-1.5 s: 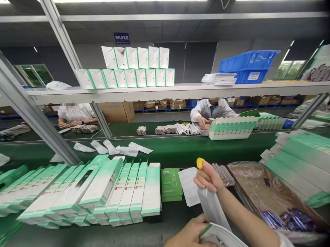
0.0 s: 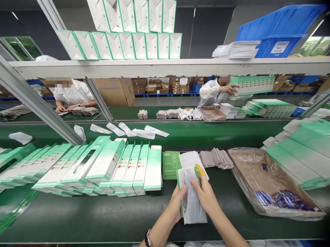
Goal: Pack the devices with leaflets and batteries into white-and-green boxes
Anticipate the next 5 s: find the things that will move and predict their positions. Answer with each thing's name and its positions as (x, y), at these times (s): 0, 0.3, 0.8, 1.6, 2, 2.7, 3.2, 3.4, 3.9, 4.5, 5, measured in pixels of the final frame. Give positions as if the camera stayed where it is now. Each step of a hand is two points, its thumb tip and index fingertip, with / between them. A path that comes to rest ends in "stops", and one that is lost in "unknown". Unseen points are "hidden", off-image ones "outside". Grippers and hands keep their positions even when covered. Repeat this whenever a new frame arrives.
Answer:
device in white sleeve: (194, 199) (192, 183) (200, 202) (223, 218) (208, 179) (199, 182) (193, 184) (193, 190) (189, 197) (191, 200) (194, 197)
green and white leaflet bundle: (182, 182) (186, 186) (195, 189) (221, 181) (204, 161) (196, 166) (187, 194) (186, 197) (183, 202) (183, 204) (187, 201)
white-and-green box: (107, 161) (107, 161) (107, 158) (156, 200) (184, 214) (185, 209) (187, 208) (186, 202) (190, 201) (191, 203) (194, 200)
left hand: (188, 186)/(189, 177) (199, 194)/(188, 172) (115, 165)/(112, 156) (134, 210)/(146, 183) (171, 210)/(183, 198) (173, 203)/(186, 190) (197, 210)/(190, 180) (198, 208)/(193, 185) (200, 209)/(191, 186) (197, 212)/(191, 191) (201, 209)/(194, 189)
right hand: (193, 178)/(195, 165) (187, 186)/(189, 173) (198, 177)/(195, 170) (228, 162)/(213, 153) (209, 149)/(200, 142) (199, 169)/(190, 156) (193, 202)/(189, 171) (196, 200)/(190, 180) (192, 207)/(190, 197) (259, 167)/(262, 166) (258, 166)/(263, 170)

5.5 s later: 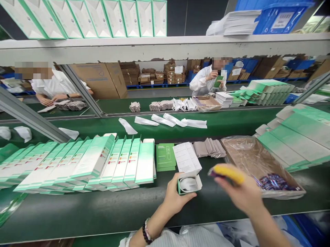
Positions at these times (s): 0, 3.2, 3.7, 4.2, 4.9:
white-and-green box: (189, 187) (199, 123) (143, 119) (153, 120) (153, 120)
white instruction leaflet: (187, 158) (187, 158) (187, 158) (179, 158) (179, 194)
right hand: (217, 174)/(215, 165) (205, 132)/(214, 124) (146, 120)/(147, 121) (181, 163)/(176, 155) (184, 191)/(182, 191)

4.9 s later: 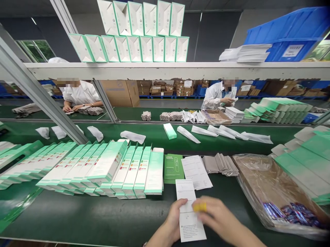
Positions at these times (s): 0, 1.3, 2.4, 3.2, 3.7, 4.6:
white instruction leaflet: (189, 210) (180, 217) (196, 213) (193, 215) (195, 197) (189, 200)
green booklet: (174, 168) (174, 169) (209, 214) (205, 218) (206, 200) (201, 193)
grey pouch: hidden (210, 164) (210, 164) (209, 164) (203, 171) (190, 186)
left hand: (186, 198)/(198, 201) (180, 216)/(186, 211) (196, 203)/(197, 200) (189, 201)/(189, 199) (191, 189)/(190, 185) (194, 190)/(190, 180)
right hand: (195, 208)/(192, 208) (169, 156)/(170, 153) (194, 188)/(196, 194) (210, 168)/(208, 168) (210, 186)/(200, 178) (182, 148)/(181, 145)

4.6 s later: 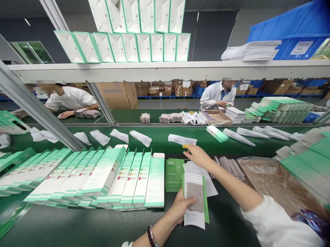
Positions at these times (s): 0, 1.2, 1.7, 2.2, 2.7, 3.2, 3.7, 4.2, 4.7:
white instruction leaflet: (194, 214) (214, 233) (210, 229) (181, 208) (193, 196) (195, 227) (195, 234) (192, 233) (228, 217)
green booklet: (206, 202) outside (217, 239) (209, 231) (192, 205) (205, 202) (205, 206) (204, 204) (248, 193)
grey pouch: (194, 196) outside (202, 243) hidden hidden hidden hidden hidden hidden
device in white sleeve: (182, 140) (214, 220) (207, 219) (201, 241) (203, 213) (214, 234) (214, 242) (211, 243) outside
white-and-green box: (104, 171) (104, 171) (104, 171) (104, 171) (104, 171) (104, 171) (104, 171) (100, 168) (172, 186)
left hand: (198, 200)/(193, 188) outside/(216, 232) outside/(208, 237) (193, 213)/(188, 199) (204, 219)/(189, 188) (190, 227)/(193, 221) (186, 226)/(188, 235) (119, 166)/(98, 152) (158, 213)/(158, 187)
right hand: (184, 153)/(182, 149) (202, 164)/(206, 170) (207, 197)/(201, 180) (194, 202)/(191, 186) (193, 212)/(195, 190) (209, 189)/(208, 179) (207, 190)/(204, 184) (207, 192)/(205, 182) (256, 184)/(241, 171)

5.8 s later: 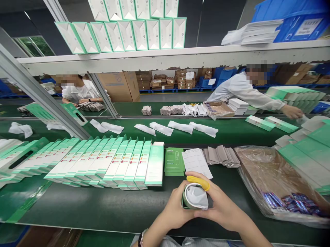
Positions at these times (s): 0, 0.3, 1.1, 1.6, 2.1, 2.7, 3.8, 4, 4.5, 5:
green booklet: (188, 201) (187, 197) (186, 199) (186, 198) (189, 194) (188, 194) hidden hidden hidden hidden
device in white sleeve: (196, 196) (194, 192) (193, 195) (193, 194) (196, 190) (192, 190) hidden hidden hidden hidden
white-and-green box: (185, 204) (185, 200) (196, 195) (196, 194) (199, 190) (194, 190) (197, 192) (196, 195) (198, 192) (194, 192)
blue battery pack: hidden hidden (273, 195) (270, 193) (238, 182) (194, 184) hidden hidden hidden hidden
left hand: (206, 213)/(199, 185) (206, 206)/(196, 180) (203, 205)/(195, 184) (202, 202)/(194, 184) (206, 198)/(197, 181) (205, 195)/(196, 178) (194, 204)/(197, 206) (197, 206)/(195, 203) (196, 208)/(197, 205) (192, 211)/(195, 207)
right hand: (196, 219)/(187, 181) (197, 203)/(189, 185) (232, 184)/(224, 173) (272, 195)/(267, 190) (231, 180)/(228, 174) (203, 191)/(199, 189) (204, 203)/(198, 187) (204, 202)/(198, 193) (205, 203)/(196, 194) (198, 211)/(192, 195)

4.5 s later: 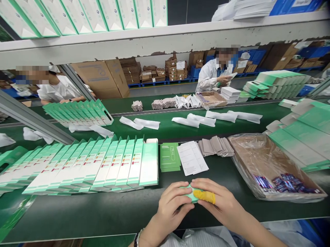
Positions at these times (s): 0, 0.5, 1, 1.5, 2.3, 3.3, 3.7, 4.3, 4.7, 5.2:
white-and-green box: (192, 194) (186, 188) (175, 115) (176, 117) (214, 113) stops
green booklet: (170, 156) (170, 156) (170, 156) (170, 156) (183, 203) (184, 197) (178, 187) (183, 194) stops
white instruction leaflet: (192, 158) (192, 158) (192, 158) (192, 158) (192, 158) (192, 157) (191, 193) (197, 200) stops
left hand: (192, 207)/(194, 204) (189, 209)/(192, 205) (193, 194)/(201, 189) (194, 195)/(200, 195) (177, 198)/(187, 194) (174, 185)/(189, 187) (187, 188)/(185, 178) (192, 190)/(191, 185) stops
right hand: (201, 200)/(192, 193) (195, 208)/(188, 193) (181, 116)/(184, 114) (172, 131)/(174, 127) (188, 188)/(182, 180) (205, 168)/(202, 167) (196, 202)/(192, 193) (210, 146)/(206, 143) (203, 147)/(203, 141) (206, 142)/(203, 143)

